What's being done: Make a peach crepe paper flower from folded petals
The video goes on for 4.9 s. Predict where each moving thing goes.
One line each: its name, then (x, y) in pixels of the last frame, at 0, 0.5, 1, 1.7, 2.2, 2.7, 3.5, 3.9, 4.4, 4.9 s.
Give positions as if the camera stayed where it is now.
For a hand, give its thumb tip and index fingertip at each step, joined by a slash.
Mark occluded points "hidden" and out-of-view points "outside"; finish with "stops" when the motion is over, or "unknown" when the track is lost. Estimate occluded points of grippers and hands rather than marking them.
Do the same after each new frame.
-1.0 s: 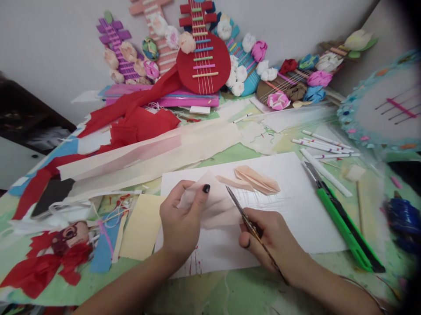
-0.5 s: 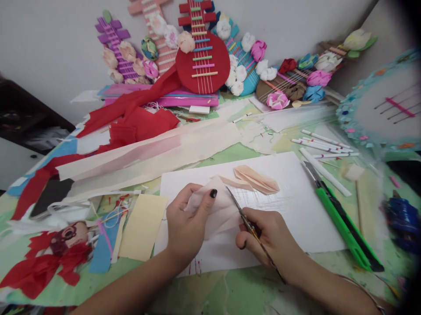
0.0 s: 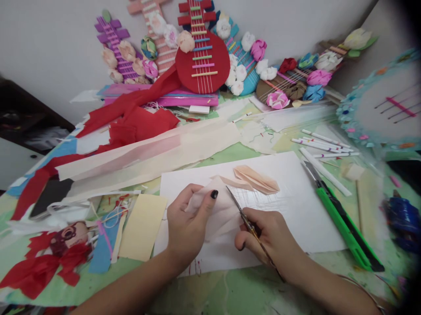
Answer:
gold-handled scissors: (251, 229) (251, 229) (252, 229) (250, 228) (253, 227) (252, 229) (254, 227) (255, 223) (284, 174) (282, 176)
peach crepe paper square: (216, 209) (216, 209) (215, 210) (216, 210) (216, 208) (220, 214) (224, 214) (225, 214) (222, 213) (216, 212)
left hand: (211, 190)/(209, 202) (211, 190)/(208, 202) (211, 191)/(207, 202) (211, 191)/(208, 203) (210, 190)/(207, 202) (216, 193)/(212, 205) (223, 201)/(218, 212) (224, 200)/(219, 211) (222, 192)/(221, 194) (213, 185)/(213, 189)
right hand: (226, 236)/(247, 243) (224, 240)/(246, 244) (230, 234)/(249, 243) (226, 236)/(248, 245) (230, 231)/(250, 242) (234, 233)/(247, 243) (230, 233)/(248, 240) (234, 223)/(252, 235) (279, 177)/(282, 174) (246, 213)/(240, 184)

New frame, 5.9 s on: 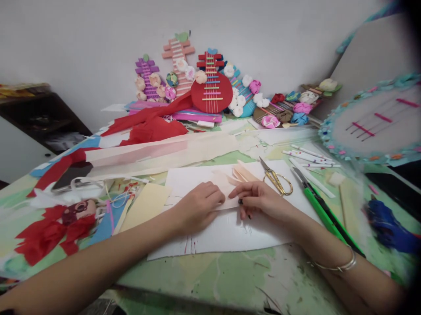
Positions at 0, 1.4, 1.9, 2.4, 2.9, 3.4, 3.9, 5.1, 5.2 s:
peach crepe paper square: (225, 192) (221, 202) (221, 205) (219, 207) (218, 207) (218, 207) (218, 209) (218, 202) (217, 202)
left hand: (217, 209)/(224, 209) (212, 209)/(219, 214) (212, 213)/(219, 213) (210, 212)/(216, 210) (213, 214)/(215, 212) (212, 213)/(216, 213) (213, 217)/(218, 212) (224, 255)/(226, 231) (224, 259)/(226, 232)
right hand: (241, 205)/(229, 199) (233, 208)/(223, 212) (230, 213)/(223, 213) (226, 214)/(222, 213) (226, 214)/(221, 212) (225, 213)/(220, 215) (226, 214)/(216, 217) (227, 213)/(220, 216) (226, 212)/(220, 215)

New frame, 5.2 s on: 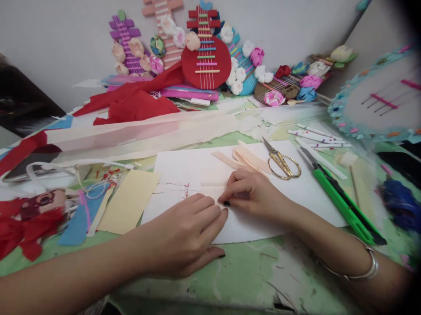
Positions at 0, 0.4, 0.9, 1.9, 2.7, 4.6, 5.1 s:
peach crepe paper square: (216, 187) (214, 187) (214, 188) (217, 189) (214, 189) (217, 196) (217, 194)
left hand: (226, 253)/(228, 221) (225, 262)/(228, 218) (226, 271)/(228, 219) (206, 218)/(224, 217) (205, 201)/(210, 197) (207, 204)/(213, 193) (206, 200)/(214, 185)
right hand: (227, 199)/(219, 203) (229, 199)/(224, 196) (229, 202)/(227, 201) (235, 206)/(226, 214) (236, 215)/(219, 221) unknown

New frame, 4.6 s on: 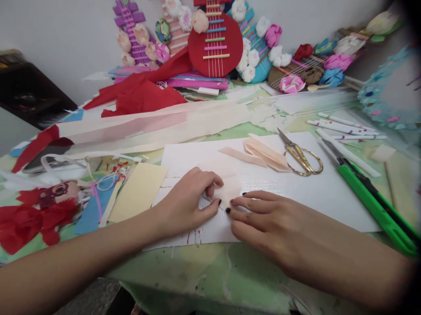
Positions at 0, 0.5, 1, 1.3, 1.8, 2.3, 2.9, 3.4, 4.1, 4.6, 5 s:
peach crepe paper square: (228, 192) (227, 191) (225, 191) (226, 186) (224, 182) (221, 183) (232, 184) (227, 184) (226, 182) (230, 183) (233, 175)
left hand: (216, 200)/(223, 189) (216, 196)/(223, 181) (205, 185)/(219, 179) (204, 189)/(217, 188) (212, 192)/(214, 191) (201, 178)/(213, 173) (218, 214)/(231, 193) (210, 179)/(218, 177) (201, 177)/(196, 184) (220, 189)/(220, 195) (227, 204)/(230, 193)

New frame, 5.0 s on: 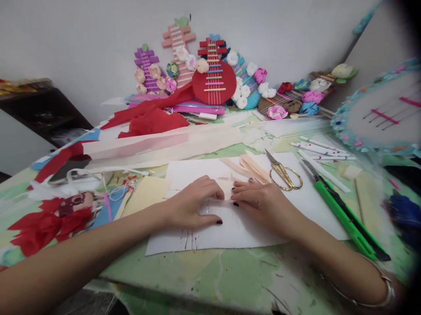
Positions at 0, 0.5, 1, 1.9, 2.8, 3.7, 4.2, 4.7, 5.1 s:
peach crepe paper square: (226, 189) (230, 195) (230, 204) (226, 203) (224, 204) stops
left hand: (220, 213)/(223, 204) (215, 209)/(224, 213) (216, 211)/(220, 219) (220, 207)/(224, 212) (217, 206)/(220, 206) (218, 206)/(222, 203) (221, 224)/(231, 221) (218, 226)/(234, 221) (218, 226)/(228, 227)
right hand: (240, 201)/(233, 211) (249, 202)/(240, 203) (247, 210)/(239, 211) (234, 207)/(231, 207) (232, 207)/(228, 204) (231, 208)/(221, 211) (234, 206)/(225, 210) (234, 207)/(226, 200) (235, 206)/(227, 201)

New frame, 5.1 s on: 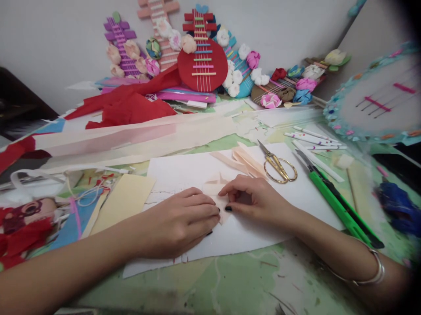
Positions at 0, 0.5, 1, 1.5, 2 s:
left hand: (211, 229)/(224, 228) (210, 231)/(226, 227) (209, 235)/(227, 223) (215, 255)/(231, 222) (216, 254)/(231, 222)

